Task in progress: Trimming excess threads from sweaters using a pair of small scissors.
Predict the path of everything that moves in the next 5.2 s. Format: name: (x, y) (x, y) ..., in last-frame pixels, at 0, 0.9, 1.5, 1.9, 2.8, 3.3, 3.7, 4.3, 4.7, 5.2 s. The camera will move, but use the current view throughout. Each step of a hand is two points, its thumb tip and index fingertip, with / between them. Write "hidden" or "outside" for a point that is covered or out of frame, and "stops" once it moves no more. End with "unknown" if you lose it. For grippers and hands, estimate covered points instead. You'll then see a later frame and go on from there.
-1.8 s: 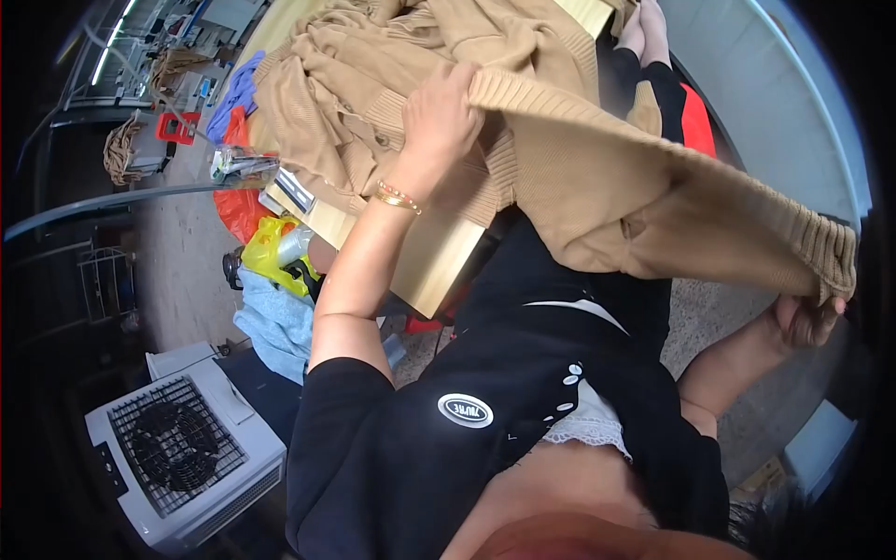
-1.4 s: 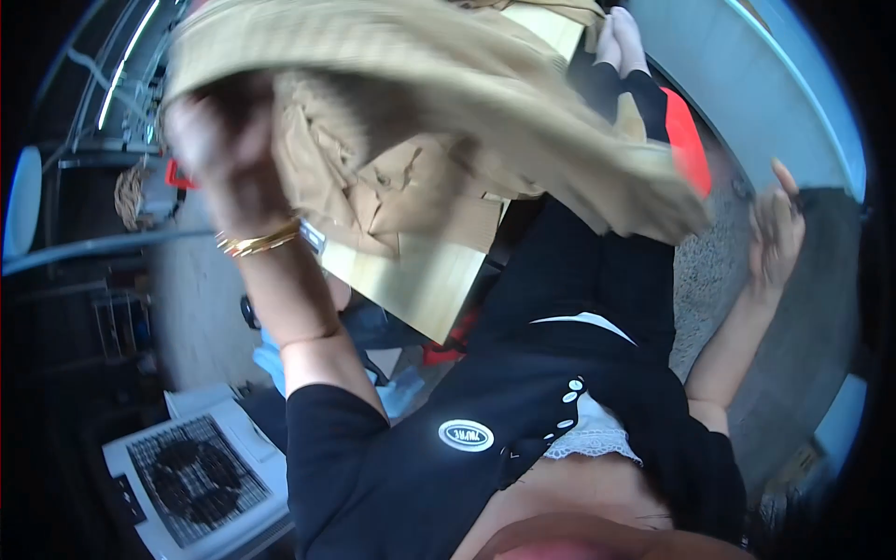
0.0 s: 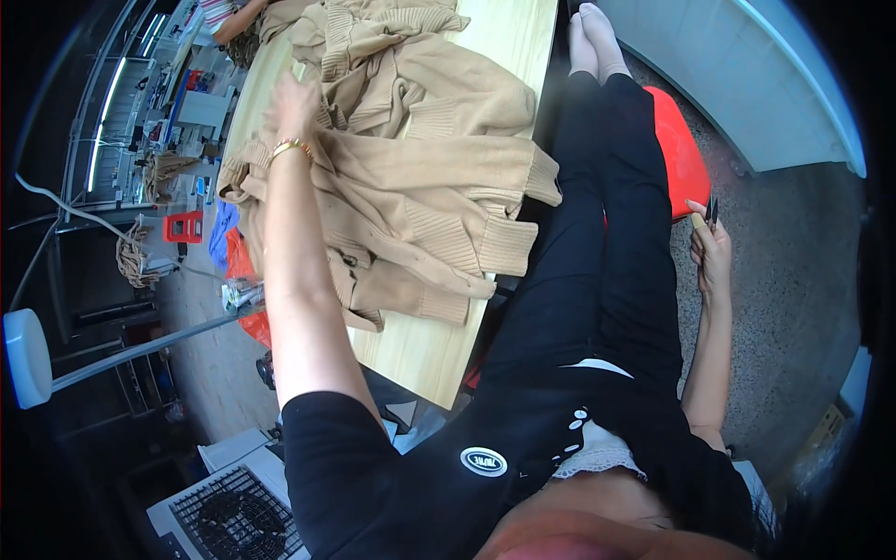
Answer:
tan knit cardigan: (385, 49) outside (533, 220) (572, 248) (525, 261) (533, 284) (522, 284) stops
small thread scissors: (711, 216) (736, 216) (533, 202) (541, 251) (551, 354) (628, 366) (609, 317) (570, 239) (567, 229) (569, 226)
right hand: (699, 218)/(692, 206) (707, 216)/(713, 176) (517, 229)/(521, 209) (653, 304)/(650, 279) (553, 372)/(538, 364) (614, 400)/(604, 389) (615, 312)/(605, 291) (563, 251)/(565, 226) (557, 240)/(555, 213) (557, 240)/(557, 213)

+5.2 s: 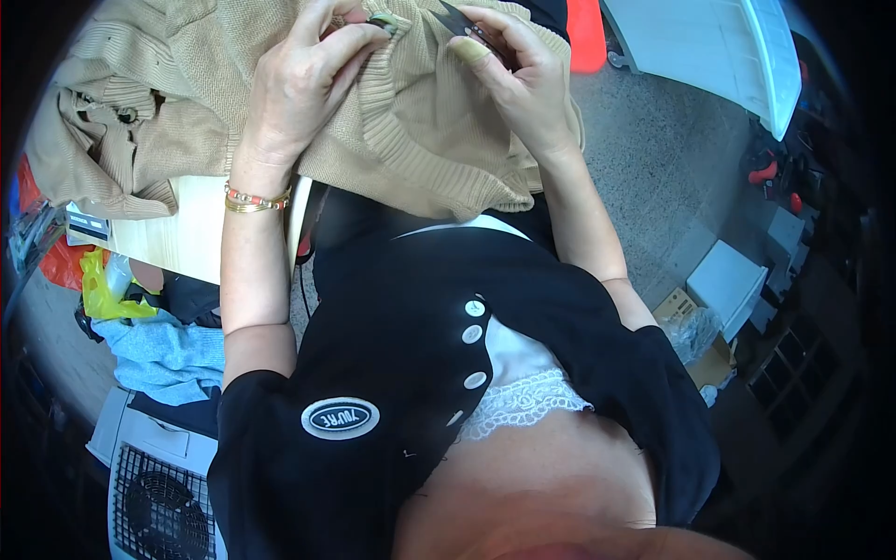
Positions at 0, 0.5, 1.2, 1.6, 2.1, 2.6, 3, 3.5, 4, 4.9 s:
tan knit cardigan: (392, 105) (386, 105) (371, 94) (389, 90) (381, 97) (366, 101) (364, 103) (365, 100) (370, 101) (341, 78)
small thread scissors: (473, 32) (400, 33) (443, 27) (491, 25) (472, 32) (392, 43) (382, 31) (364, 31) (369, 38) (403, 25)
left hand: (366, 45)/(388, 27) (346, 21)/(351, 13) (342, 7)/(335, 6) (391, 17)/(346, 6) (344, 22)/(334, 23) (317, 22)/(313, 15) (319, 25)/(313, 22) (322, 28)/(315, 30) (333, 28)/(326, 31) outside
right hand: (452, 47)/(457, 14) (424, 58)/(408, 21) (435, 48)/(426, 8) (480, 29)/outside (460, 40)/(463, 6) (414, 51)/(412, 9) (419, 42)/(409, 11) (401, 59)/(393, 22) (398, 61)/(396, 32) (372, 46)/(373, 23)

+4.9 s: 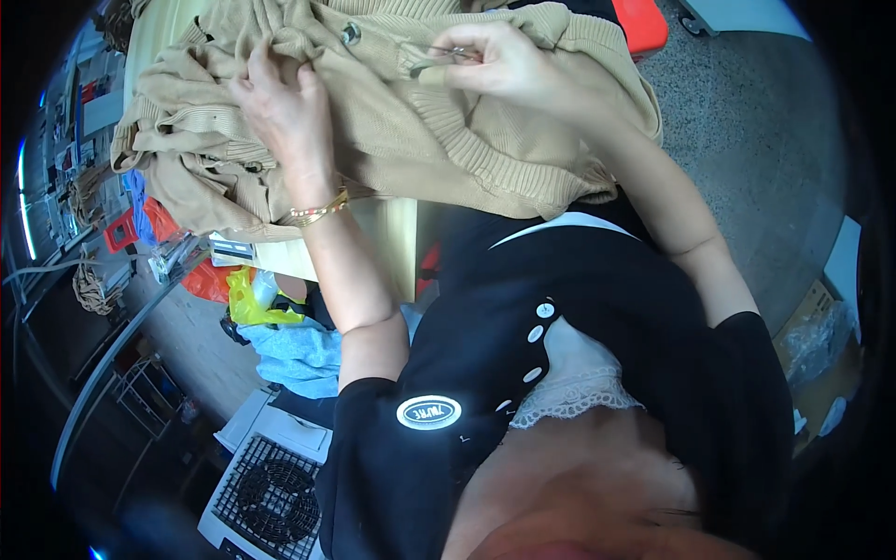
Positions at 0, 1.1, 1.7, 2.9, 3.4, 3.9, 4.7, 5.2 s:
tan knit cardigan: (420, 112) (469, 148) (470, 150) (480, 144) (467, 146) (466, 140) (468, 144) (445, 133)
small thread scissors: (451, 56) (521, 81) (518, 78) (508, 72) (513, 99) (506, 89) (487, 86) (521, 93)
left hand: (304, 65)/(265, 41) (467, 117)/(464, 87) (476, 119)/(470, 88) (489, 100)/(488, 93) (465, 82)/(462, 81) (454, 81)/(450, 83) (461, 82)/(453, 83) (393, 84)/(381, 84)
right hand: (432, 81)/(428, 61) (496, 100)/(492, 85) (491, 90)/(476, 85) (510, 85)/(499, 99) (515, 110)/(510, 72) (503, 98)/(476, 43) (500, 93)/(474, 49) (516, 105)/(510, 73)

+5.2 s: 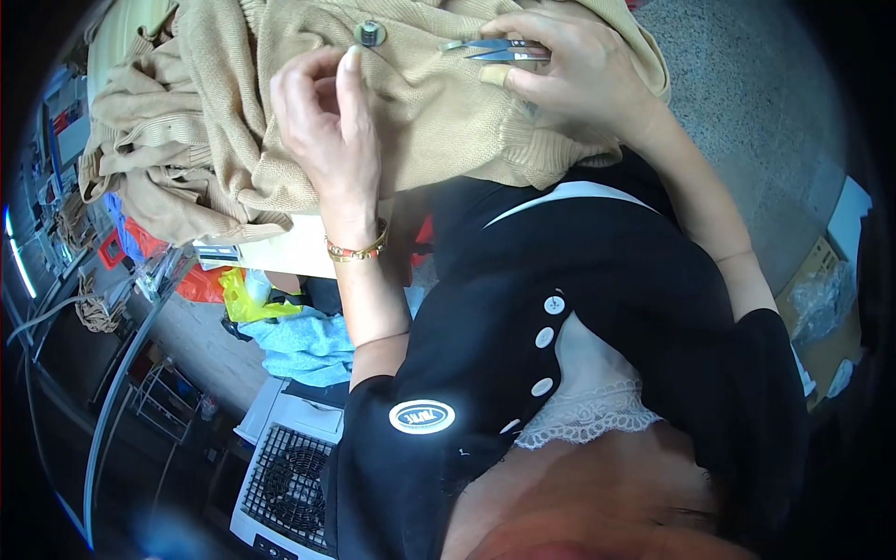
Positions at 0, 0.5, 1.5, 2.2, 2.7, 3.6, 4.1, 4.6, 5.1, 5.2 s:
tan knit cardigan: (420, 105) (422, 87) (410, 97) (414, 98) (412, 98) (414, 112) (412, 114) (416, 114) (407, 97) (409, 90)
small thread scissors: (504, 50) (495, 73) (503, 75) (505, 74) (507, 71) (403, 53) (380, 53) (367, 54) (409, 6) (409, 6)
left hand: (353, 58)/(340, 60) (392, 24)/(338, 33) (368, 44)/(350, 39) (374, 39)/(355, 43) (363, 45)/(353, 50) (344, 60)/(343, 61) (343, 57)/(343, 63) (349, 62)/(345, 66) (307, 51)/(287, 45) (294, 22)/(251, 19)
right hand: (500, 65)/(489, 29) (501, 84)/(495, 60) (516, 80)/(511, 66) (513, 81)/(505, 66) (510, 80)/(505, 65) (413, 64)/(396, 31) (413, 57)/(393, 35) (402, 58)/(383, 37) (386, 26)/outside (379, 30)/(382, 11)

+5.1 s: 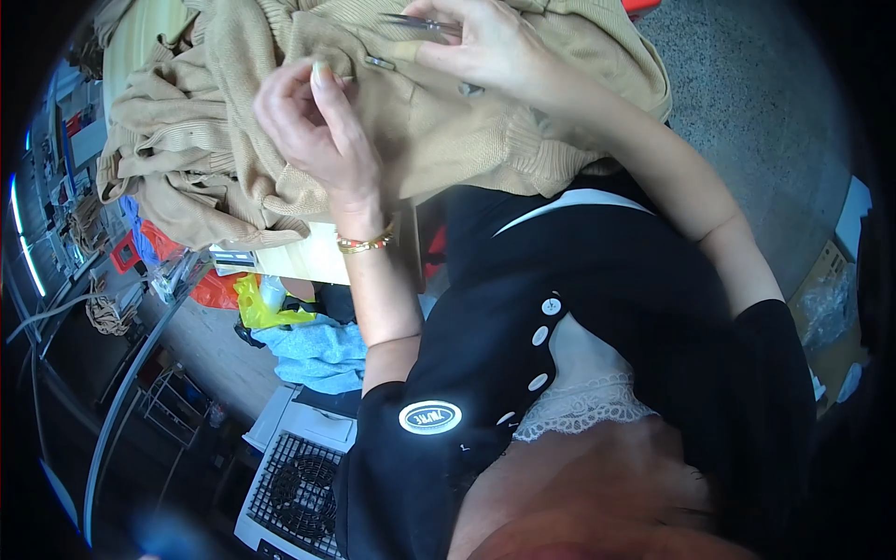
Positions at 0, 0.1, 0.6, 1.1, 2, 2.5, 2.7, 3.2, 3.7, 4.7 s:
tan knit cardigan: (420, 109) (422, 103) (420, 103) (453, 124) (452, 136) (461, 136) (458, 136) stops
small thread scissors: (420, 22) (420, 22) (532, 20) (523, 136) (445, 68) (443, 61) (444, 63) (449, 70) (453, 77) hidden
left hand: (326, 65)/(307, 59) (313, 37)/(272, 33) (246, 156)/(232, 142) (392, 119)/(388, 101) (420, 125)/(412, 108) (440, 111)/(421, 101) (447, 105)/(423, 106) (422, 107)/(412, 108) (409, 106)/(406, 106) (426, 116)/(422, 107)
right hand: (399, 42)/(400, 12) (393, 46)/(395, 27) (513, 73)/(509, 68) (533, 162)/(529, 150) (438, 95)/(456, 92) (430, 76)/(424, 66) (418, 82)/(410, 73) (445, 73)/(432, 67) (444, 124)/(436, 118) (411, 93)/(411, 96)

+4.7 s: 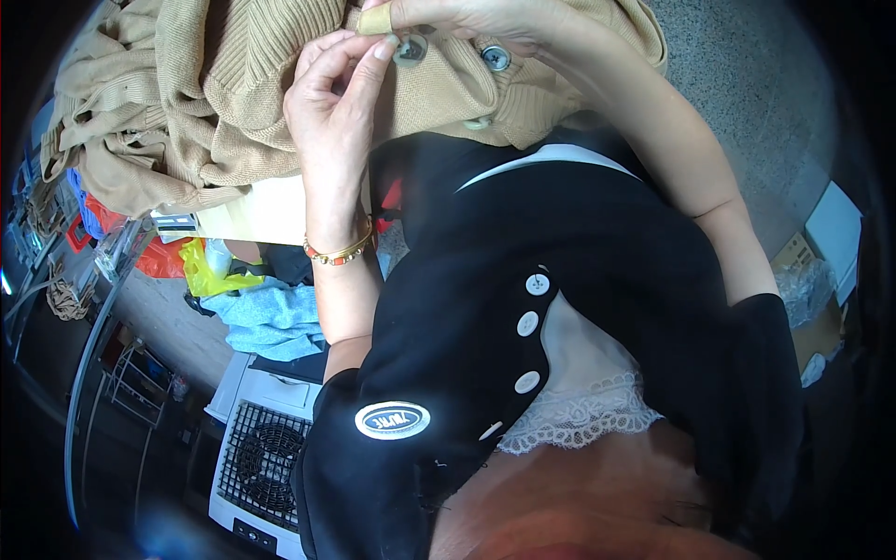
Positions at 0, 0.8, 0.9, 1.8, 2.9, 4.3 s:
tan knit cardigan: (417, 77) (407, 93) (405, 93) (405, 95) (405, 99) (363, 81)
small thread scissors: hidden (441, 48) (434, 54) (426, 70) (408, 88) (451, 91)
left hand: (387, 49)/(383, 41) (402, 86)/(391, 77) (403, 87)/(392, 80) (385, 87)/(379, 80) (387, 84)/(375, 76) (198, 137)/(183, 150)
right hand: (372, 21)/(371, 26) (453, 65)/(432, 33) (452, 68)/(428, 38) (452, 68)/(432, 44) (454, 80)/(447, 65) (457, 107)/(449, 87)

